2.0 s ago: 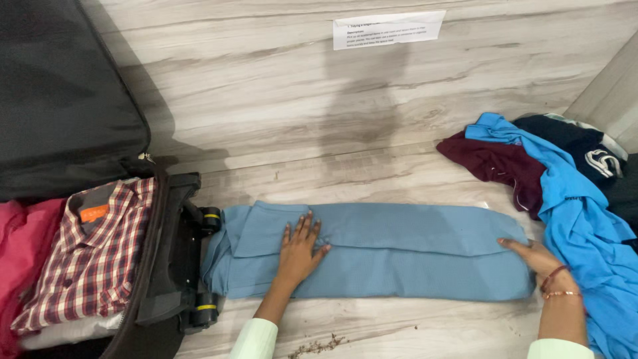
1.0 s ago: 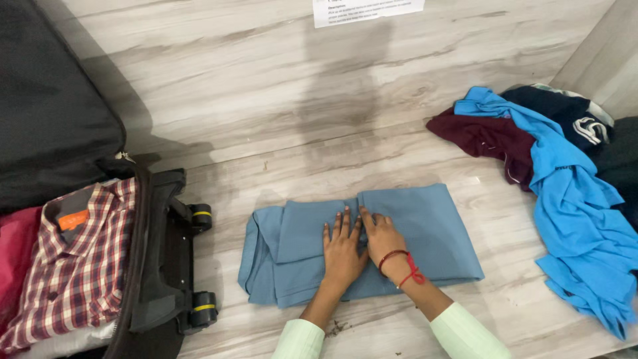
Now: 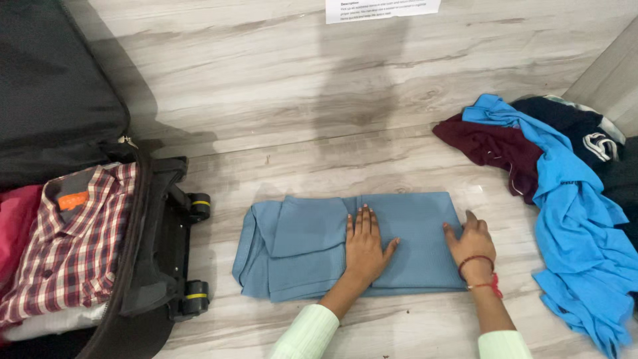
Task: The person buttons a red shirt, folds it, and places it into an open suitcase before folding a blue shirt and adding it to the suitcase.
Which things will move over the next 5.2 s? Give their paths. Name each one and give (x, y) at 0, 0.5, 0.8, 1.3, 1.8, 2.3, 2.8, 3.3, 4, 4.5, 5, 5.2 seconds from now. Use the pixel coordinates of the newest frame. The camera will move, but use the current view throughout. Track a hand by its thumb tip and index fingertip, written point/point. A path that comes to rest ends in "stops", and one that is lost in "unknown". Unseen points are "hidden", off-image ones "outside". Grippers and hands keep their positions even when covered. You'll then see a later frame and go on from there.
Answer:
light blue zip-collar shirt: (351, 245) (368, 243) (333, 236) (326, 244) (323, 248) (323, 248) (348, 222) (348, 276) (351, 272) (317, 243) (316, 262) (315, 260)
left hand: (398, 239)/(369, 209) (429, 324)/(396, 271) (410, 328)/(383, 285) (357, 287)/(363, 283) (360, 280)/(365, 303) (372, 289)/(384, 292) (400, 357)/(418, 344) (338, 279)/(330, 249) (338, 280)/(330, 250) (305, 250)/(283, 227) (274, 255)/(271, 253) (275, 260)/(267, 245)
right hand: (443, 225)/(463, 211) (464, 214)/(449, 199) (325, 234)/(332, 200) (400, 239)/(398, 230) (366, 241)/(359, 246) (349, 229)/(350, 219) (365, 289)/(331, 262) (352, 285)/(355, 251) (357, 286)/(359, 253) (330, 247)/(328, 219) (344, 247)/(354, 234) (341, 241)/(346, 235)

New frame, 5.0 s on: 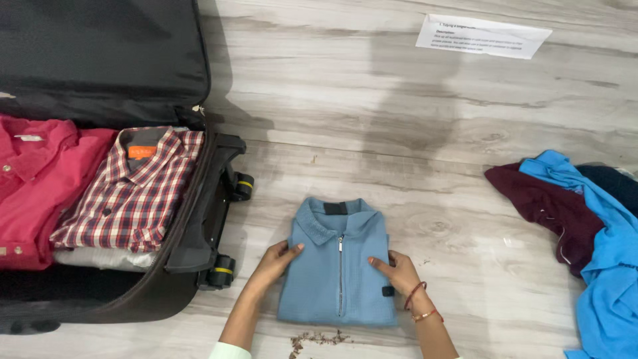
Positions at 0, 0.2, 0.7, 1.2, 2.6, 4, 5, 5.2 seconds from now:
light blue zip-collar shirt: (339, 264) (339, 262) (301, 288) (78, 165) (92, 178) (101, 174) (107, 178) (112, 178)
left hand: (302, 245)/(297, 242) (304, 250)/(298, 234) (239, 288)/(228, 237) (2, 151)/outside (143, 157)/(145, 142) (143, 137)/(145, 129) (137, 126)/(88, 94) (160, 148)/(107, 118)
right hand: (371, 258)/(383, 249) (370, 251)/(375, 247) (342, 265)/(332, 226) (140, 189)/(149, 139) (133, 196)/(141, 192) (167, 129)/(166, 128) (180, 121)/(170, 107) (170, 125)/(176, 122)

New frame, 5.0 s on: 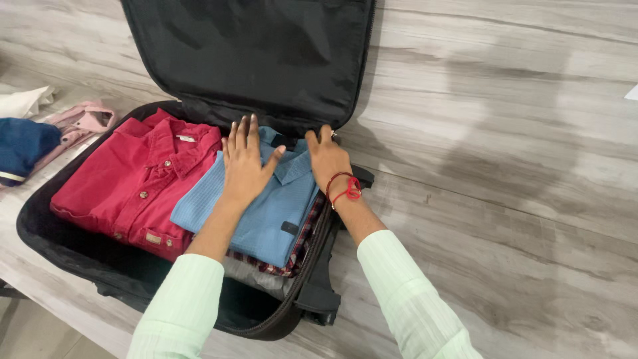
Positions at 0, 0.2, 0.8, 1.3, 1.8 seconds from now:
light blue zip-collar shirt: (251, 197) (252, 196) (257, 192) (267, 196) (267, 196)
left hand: (287, 155)/(255, 122) (297, 176)/(259, 141) (297, 180)/(276, 145) (443, 357)/(445, 308) outside
right hand: (318, 153)/(312, 138) (308, 155)/(313, 152) (324, 215)/(323, 187) (465, 333)/(462, 308) outside

